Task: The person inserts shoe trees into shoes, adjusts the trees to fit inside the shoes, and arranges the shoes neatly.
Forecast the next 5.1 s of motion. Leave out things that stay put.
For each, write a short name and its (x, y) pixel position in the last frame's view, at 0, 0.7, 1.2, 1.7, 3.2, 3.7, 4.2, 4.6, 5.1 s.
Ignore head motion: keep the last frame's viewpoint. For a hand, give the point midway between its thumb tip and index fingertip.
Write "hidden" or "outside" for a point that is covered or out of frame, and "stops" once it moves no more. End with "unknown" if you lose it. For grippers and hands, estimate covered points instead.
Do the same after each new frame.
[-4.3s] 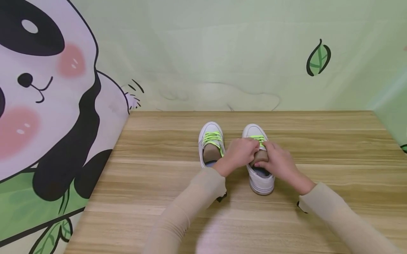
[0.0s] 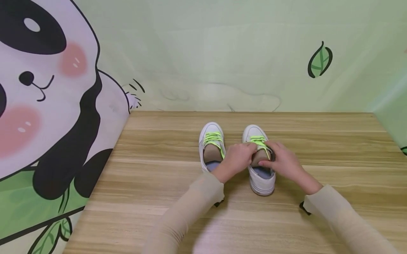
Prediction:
left hand: (245, 150) (246, 151) (246, 150) (246, 153) (248, 149) (246, 150) (249, 148) (255, 150) (258, 150)
right hand: (254, 151) (255, 150) (257, 157) (255, 156) (259, 153) (259, 152) (260, 151) (264, 153) (265, 160)

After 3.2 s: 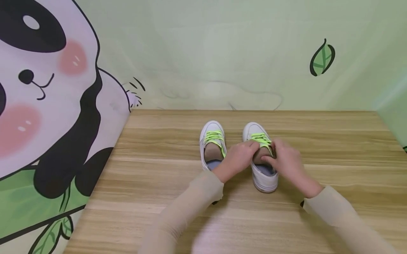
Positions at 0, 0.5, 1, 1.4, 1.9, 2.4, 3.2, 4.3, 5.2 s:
left hand: (248, 148) (247, 148) (250, 147) (256, 149) (259, 149) (261, 149) (262, 149) (265, 148) (254, 137)
right hand: (260, 152) (260, 151) (261, 150) (265, 152) (266, 158) (268, 170) (267, 172) (255, 174) (266, 162)

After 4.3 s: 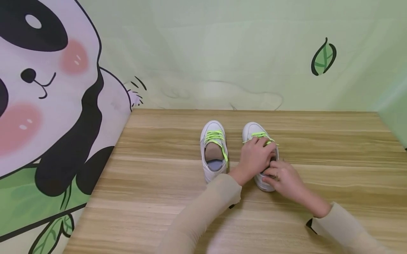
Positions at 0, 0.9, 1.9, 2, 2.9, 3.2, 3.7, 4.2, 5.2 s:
left hand: (266, 148) (255, 137) (202, 114) (216, 118) (254, 150) stops
right hand: (256, 173) (267, 161) (290, 133) (282, 137) (266, 151) stops

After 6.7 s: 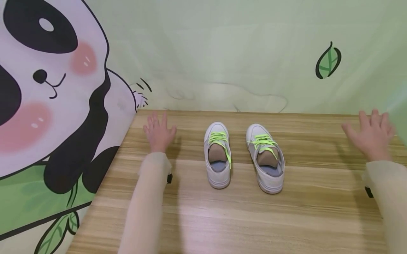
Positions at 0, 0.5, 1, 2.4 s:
left hand: (171, 120) (170, 126) (181, 126) (209, 134)
right hand: (340, 118) (348, 132) (332, 130) (265, 139)

